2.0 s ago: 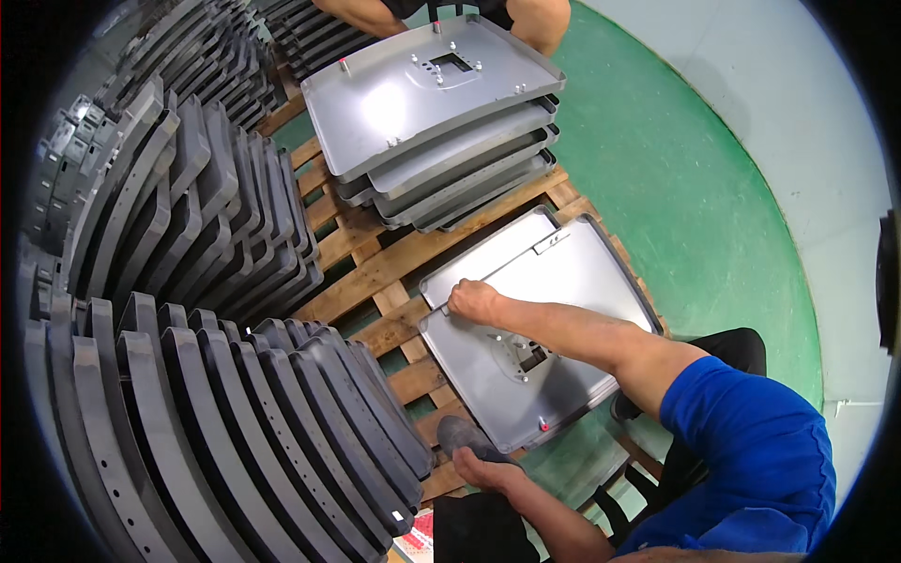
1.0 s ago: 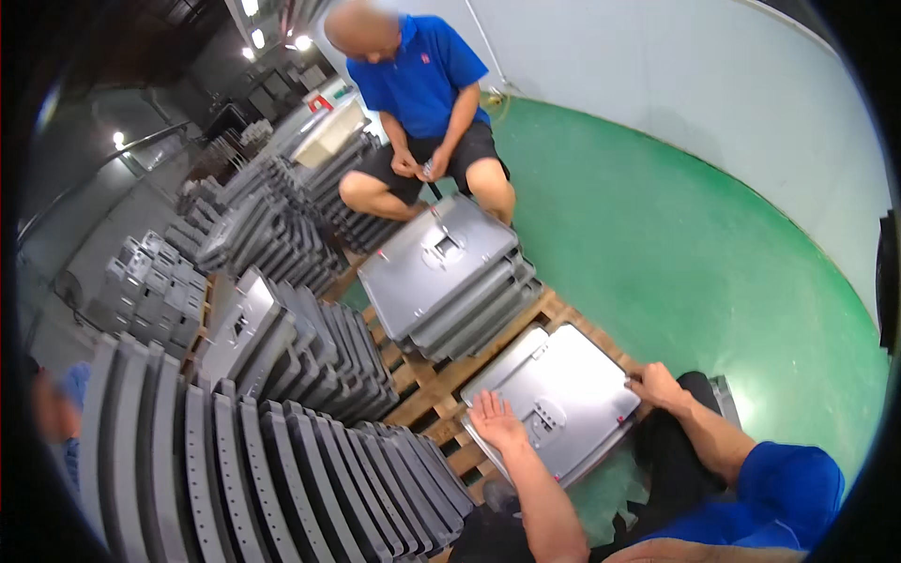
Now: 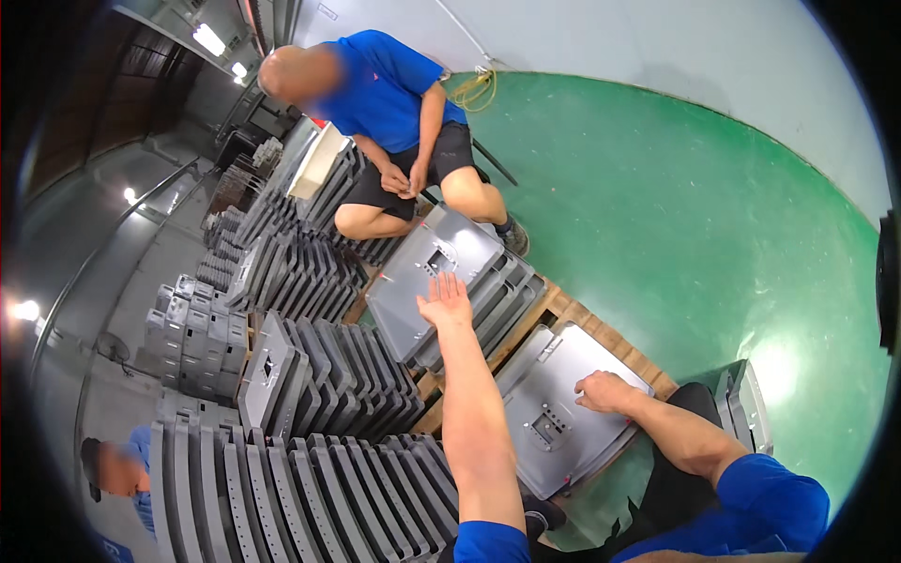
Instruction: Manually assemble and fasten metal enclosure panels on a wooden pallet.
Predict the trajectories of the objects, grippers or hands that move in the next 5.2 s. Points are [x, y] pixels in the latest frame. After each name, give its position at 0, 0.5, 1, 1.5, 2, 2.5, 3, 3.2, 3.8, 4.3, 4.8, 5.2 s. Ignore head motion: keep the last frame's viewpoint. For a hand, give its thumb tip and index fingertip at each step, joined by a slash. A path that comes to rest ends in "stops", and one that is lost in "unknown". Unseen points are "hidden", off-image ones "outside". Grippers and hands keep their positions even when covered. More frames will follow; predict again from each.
cream plastic bin of small white caps: [317, 162] [317, 162] [317, 162] [317, 162] [317, 162] [317, 162] [317, 162] [317, 162] [317, 162] [317, 162] [380, 245] [466, 255]
left hand: [414, 298]/[431, 278] [414, 285]/[428, 263] [421, 280]/[435, 259] [370, 280]/[383, 267] [333, 247]/[333, 245] [335, 243]/[337, 244] [343, 229]/[342, 226] [345, 227]/[344, 226] [333, 241]/[340, 241] [330, 252]/[346, 258] [310, 290]/[344, 311] [480, 316]/[454, 312]
right hand: [580, 403]/[581, 392] [580, 400]/[583, 394] [581, 398]/[584, 392] [581, 400]/[582, 391] [584, 396]/[585, 387] [584, 393]/[585, 384] [583, 395]/[584, 386] [583, 396]/[583, 386] [578, 397]/[579, 388] [618, 301]/[621, 287] [581, 399]/[581, 389] [584, 403]/[587, 397]

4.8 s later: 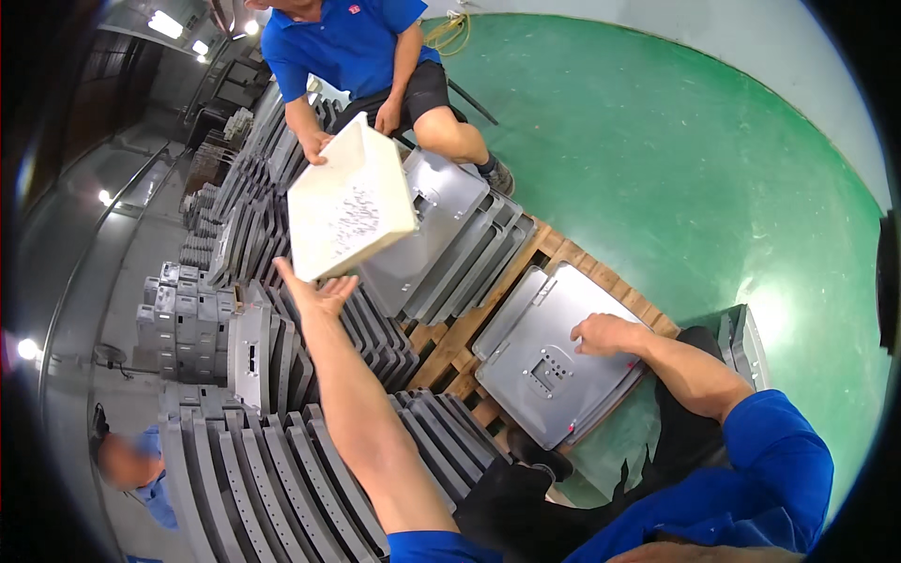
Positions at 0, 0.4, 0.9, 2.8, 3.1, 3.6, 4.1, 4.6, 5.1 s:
cream plastic bin of small white caps: [351, 201] [445, 200] [624, 210] [656, 244] stops
handful of small white caps: hidden hidden hidden hidden [667, 269] [605, 309] [567, 391] [591, 418] [574, 425]
left hand: [277, 258]/[318, 275] [463, 265]/[434, 263] [592, 250]/[576, 229] [591, 355]/[587, 346] [597, 342]/[596, 335] [592, 312]/[612, 301] [559, 364]/[567, 357] [582, 394]/[593, 399] [568, 399]/[579, 403]
right hand: [578, 348]/[576, 337] [581, 352]/[583, 346] [582, 401]/[571, 389] [664, 294]/[659, 292] [666, 268]/[663, 271] [609, 309]/[596, 308] [576, 411]/[566, 400] [597, 447]/[585, 436] [578, 439]/[567, 432]

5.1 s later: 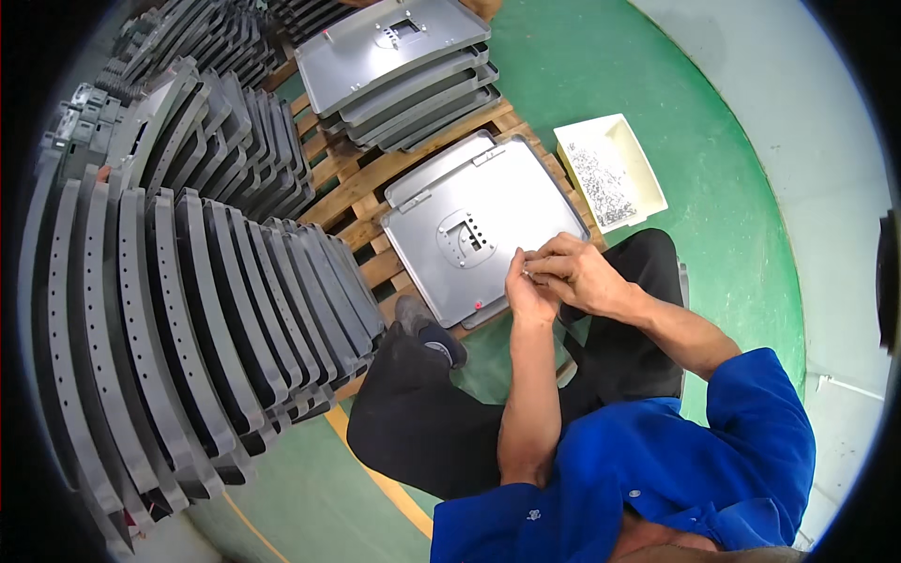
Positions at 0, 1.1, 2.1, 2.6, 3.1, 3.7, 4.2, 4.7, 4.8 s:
handful of small white caps: [531, 273] [482, 287] [481, 293] [480, 296] [483, 297] [480, 288] [511, 278] [565, 303] [569, 304]
left hand: [516, 250]/[532, 255] [463, 275]/[475, 285] [462, 282]/[473, 291] [462, 284]/[473, 293] [463, 285]/[475, 295] [464, 273]/[474, 279] [492, 240]/[507, 261] [563, 261]/[573, 277] [568, 263]/[578, 278]
right hand: [546, 282]/[535, 270] [421, 203]/[420, 203] [424, 205]/[423, 205] [417, 209]/[421, 208] [425, 202]/[421, 201] [433, 201]/[430, 198] [734, 279]/[735, 286] [666, 387]/[657, 401] [661, 386]/[655, 399]

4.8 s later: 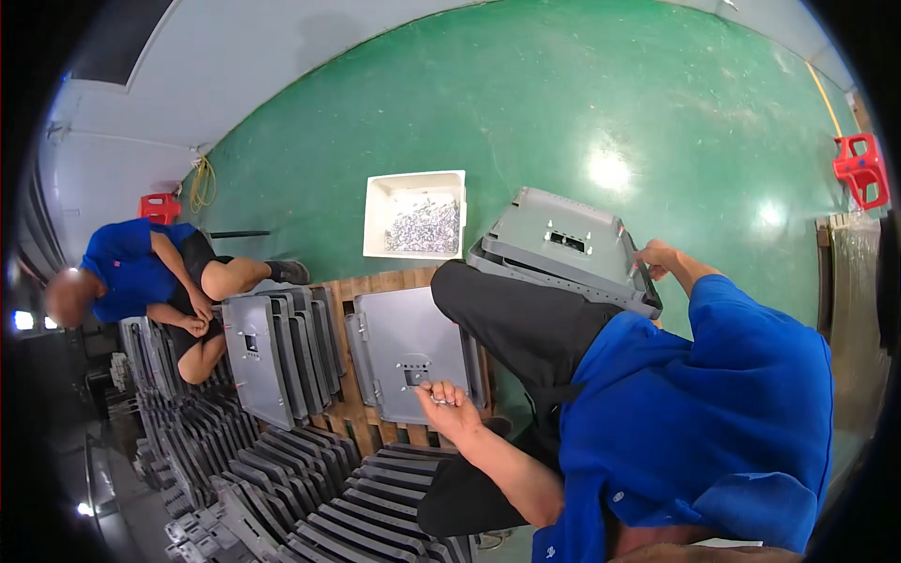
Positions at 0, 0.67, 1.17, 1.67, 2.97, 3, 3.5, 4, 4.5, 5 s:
gray metal panel with cutout and red caps: [565, 241] [557, 245] [573, 230] [587, 216] [419, 401] [425, 398] [451, 380] [444, 382] [438, 375] [370, 394]
left hand: [414, 388]/[427, 388] [416, 395]/[437, 400] [437, 390]/[448, 384] [423, 390]/[446, 387] [434, 527]/[438, 466] [425, 520]/[438, 458] [344, 460]/[389, 450] [399, 440]/[387, 456] [399, 445]/[395, 449] [397, 471]/[406, 467]
right hand: [633, 256]/[644, 265] [639, 275]/[636, 271] [638, 251]/[638, 250] [659, 213]/[664, 220] [321, 302]/[336, 274] [328, 304]/[343, 276] [370, 339]/[364, 302] [412, 297]/[369, 262] [547, 297]/[550, 260] [346, 292]/[340, 254]

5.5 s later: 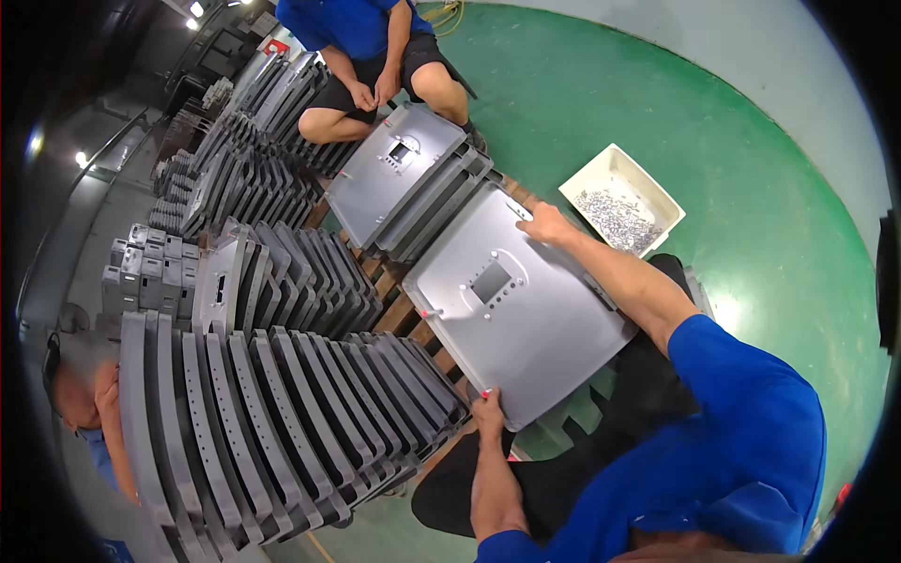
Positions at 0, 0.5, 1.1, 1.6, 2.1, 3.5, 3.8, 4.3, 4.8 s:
handful of small white caps: hidden hidden hidden hidden [513, 338] [535, 333] stops
left hand: [494, 387]/[493, 394] [509, 377]/[506, 389] [516, 367]/[513, 383] [517, 360]/[515, 377] [488, 329]/[501, 325] [522, 323]/[525, 311] [522, 320]/[525, 307] [522, 319]/[526, 303] [526, 313]/[533, 299]
right hand: [519, 225]/[529, 214] [508, 241]/[520, 224] [521, 241]/[531, 225] [534, 243]/[544, 221] [528, 311]/[512, 296] [592, 278]/[594, 280] [590, 277]/[594, 280] [590, 278]/[593, 278] [532, 311]/[526, 300]

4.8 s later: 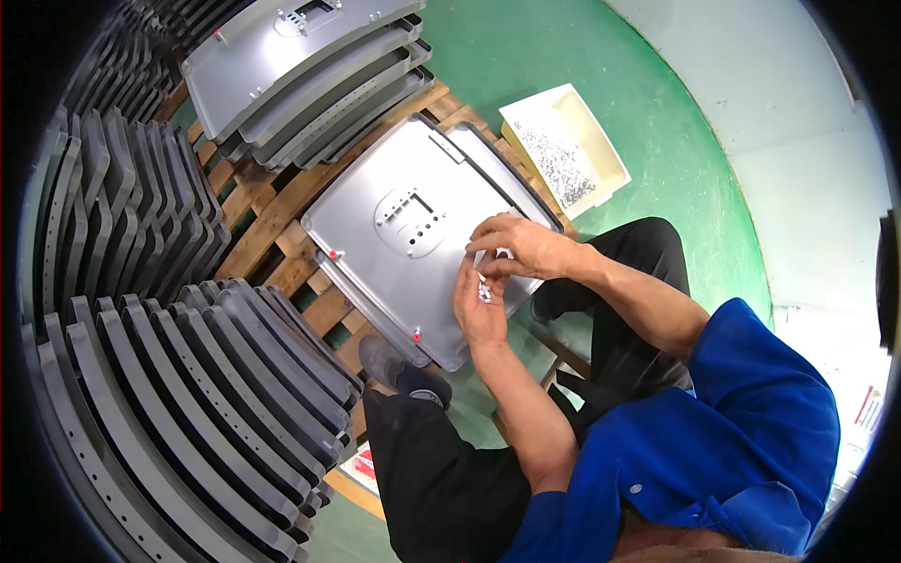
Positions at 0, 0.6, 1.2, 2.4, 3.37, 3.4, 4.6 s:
left hand: [471, 270]/[474, 248] [472, 267]/[487, 254] [463, 276]/[475, 268] [468, 279]/[472, 266] [463, 280]/[467, 261] [463, 280]/[467, 260] [377, 314]/[370, 317]
right hand: [491, 269]/[477, 251] [497, 262]/[494, 252] [527, 212]/[523, 206] [534, 220]/[531, 222] [505, 266]/[483, 253] [504, 268]/[481, 257] [470, 163]/[470, 158]

